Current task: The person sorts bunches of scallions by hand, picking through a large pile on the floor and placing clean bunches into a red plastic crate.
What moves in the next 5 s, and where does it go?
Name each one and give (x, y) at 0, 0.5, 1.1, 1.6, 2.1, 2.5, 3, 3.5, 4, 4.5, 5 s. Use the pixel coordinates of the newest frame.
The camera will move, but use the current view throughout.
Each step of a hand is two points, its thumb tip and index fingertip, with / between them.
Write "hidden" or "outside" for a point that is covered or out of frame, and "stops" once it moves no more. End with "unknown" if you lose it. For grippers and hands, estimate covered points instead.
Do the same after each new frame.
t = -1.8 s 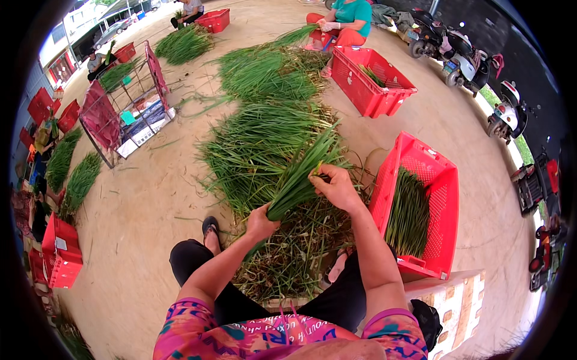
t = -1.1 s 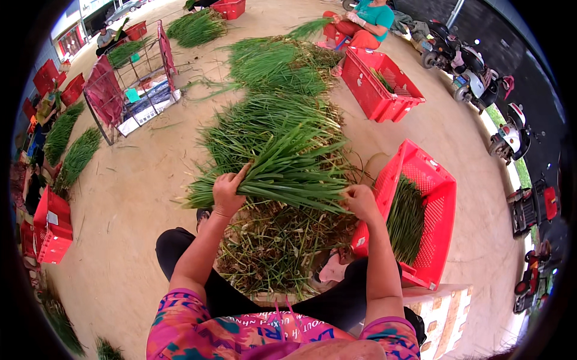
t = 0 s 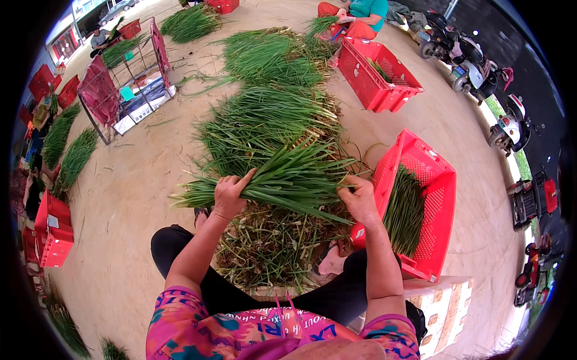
bunch of trimmed scallions: (269, 184) (267, 194) (269, 196) (273, 201) (275, 204) (278, 202) (262, 193) (266, 199) stops
left hand: (244, 190)/(254, 168) (253, 196)/(263, 177) (259, 202)/(267, 181) (261, 206)/(272, 185) (262, 208)/(274, 188) (262, 206)/(270, 184) (236, 192)/(244, 170) (243, 198)/(253, 179) (250, 199)/(259, 179) (246, 198)/(257, 179) (246, 198)/(255, 177)
right hand: (340, 188)/(341, 190) (310, 198)/(306, 196) (293, 201)/(293, 198) (329, 163)/(327, 165) (309, 182)/(308, 178) (325, 162)/(323, 164) (367, 167)/(368, 164) (336, 174)/(334, 170) (361, 154)/(359, 162) (320, 173)/(319, 171) (331, 170)/(332, 168)

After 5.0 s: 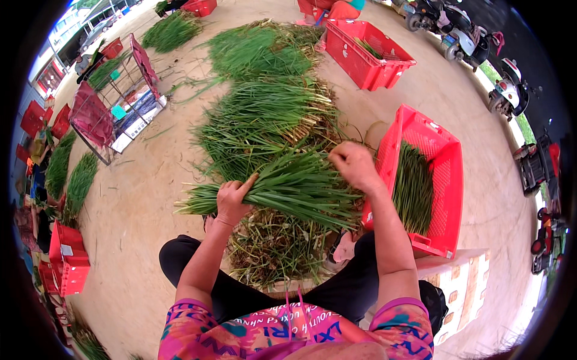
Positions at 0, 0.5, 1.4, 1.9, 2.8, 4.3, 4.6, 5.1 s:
bunch of trimmed scallions: (269, 193) (265, 185) (291, 187) (267, 182) (269, 182) (269, 184) (255, 164) (386, 115)
left hand: (250, 196)/(255, 173) (242, 190)/(247, 168) (269, 210)/(271, 191) (272, 215)/(274, 199) (271, 218)/(277, 203) (272, 217)/(276, 201) (262, 205)/(259, 196) (376, 152)/(369, 107)
right hand: (331, 156)/(332, 154) (348, 160)/(348, 154) (339, 155)/(339, 157) (337, 165)/(340, 161) (324, 143)/(326, 143) (284, 180)/(282, 173) (296, 159)/(307, 155) (370, 132)/(373, 114)

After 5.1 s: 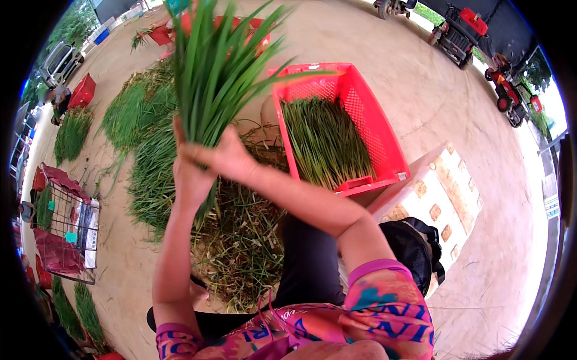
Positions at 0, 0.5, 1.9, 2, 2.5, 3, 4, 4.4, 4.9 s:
bunch of trimmed scallions: (204, 117) (367, 71) hidden hidden hidden hidden hidden hidden hidden
single scallion stalk: hidden hidden (364, 146) (364, 145) (398, 161) (374, 68) (356, 145) hidden hidden
left hand: (222, 153)/(189, 121) (230, 162)/(217, 134) (199, 283)/(188, 258) (198, 282)/(187, 258) (199, 281)/(188, 259) (203, 279)/(196, 262) (205, 286)/(199, 268) (206, 283)/(201, 265) (209, 286)/(199, 268)
right hand: (187, 149)/(189, 127) (356, 58)/(357, 61) (367, 161)/(367, 158) (368, 160)/(366, 158) (380, 175)/(380, 176) (403, 92)/(398, 94) (356, 164)/(365, 170) (348, 167)/(353, 165) (300, 154)/(313, 148)

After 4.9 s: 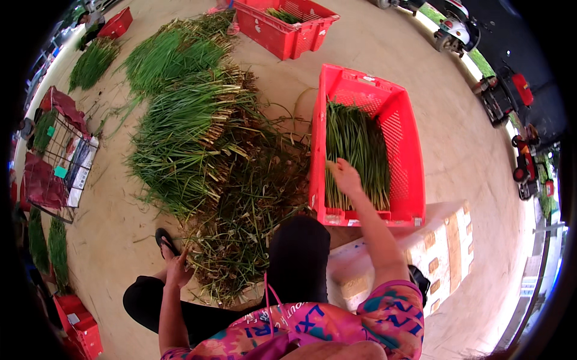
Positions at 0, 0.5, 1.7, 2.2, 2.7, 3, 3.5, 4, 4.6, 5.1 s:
red plastic crate: (366, 149) (362, 148) (396, 118) (401, 118) (376, 135) (375, 136) (369, 147) (361, 150) stops
left hand: (193, 271)/(187, 249) (195, 278)/(188, 257) (195, 262)/(189, 243) (195, 254)/(190, 238) (202, 260)/(199, 242) (199, 264)/(196, 245) (213, 264)/(210, 245) (213, 246)/(205, 237) (250, 253)/(231, 231) (248, 267)/(247, 250)
right hand: (327, 164)/(339, 160) (310, 186)/(333, 171) (415, 159)/(420, 153) (354, 113)/(364, 102) (378, 204)/(387, 190) (317, 176)/(332, 163) (345, 206)/(346, 197) (338, 199)/(345, 187) (223, 123)/(222, 108) (234, 105)/(229, 81)

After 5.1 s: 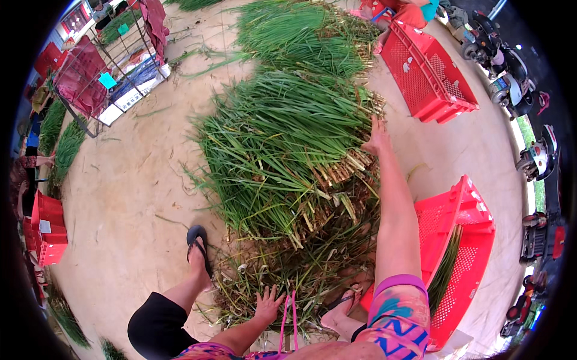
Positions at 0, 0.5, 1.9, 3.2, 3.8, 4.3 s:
heap of scallion scraps: (279, 274) (264, 293) (247, 313) (214, 315) stops
left hand: (275, 308)/(284, 293) (252, 329)/(259, 311) (117, 354)/(86, 342) unknown
right hand: (365, 146)/(375, 115) (365, 146)/(374, 128) (285, 289)/(296, 280) (370, 308)/(369, 290) (396, 207)/(417, 174) (359, 150)/(372, 121)

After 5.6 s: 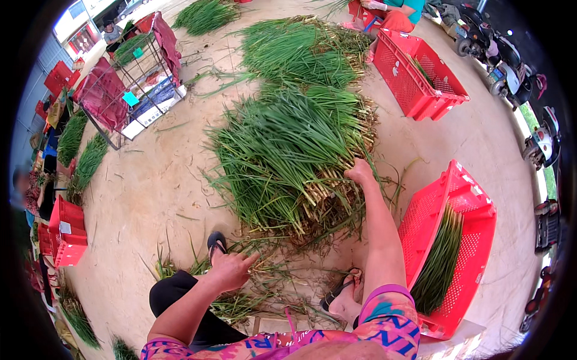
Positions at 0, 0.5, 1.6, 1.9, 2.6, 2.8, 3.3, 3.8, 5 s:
bunch of untrimmed scallions: (311, 137) (311, 129) (397, 129) (302, 156) (229, 233) (252, 209) (254, 232) (334, 241) (414, 245)
left hand: (248, 278)/(257, 255) (263, 271)/(272, 246) (318, 214)/(314, 183) (330, 227)/(315, 193) (262, 264)/(261, 248) (284, 273)/(277, 251) (269, 258)/(269, 243) (241, 260)/(233, 244) (247, 290)/(231, 273)
right hand: (345, 174)/(353, 165) (347, 155)/(352, 146) (413, 181)/(413, 165) (361, 232)/(358, 196) (267, 278)/(283, 234) (257, 265)/(265, 230) (251, 267)/(260, 240) (349, 214)/(346, 217) (477, 224)/(470, 225)

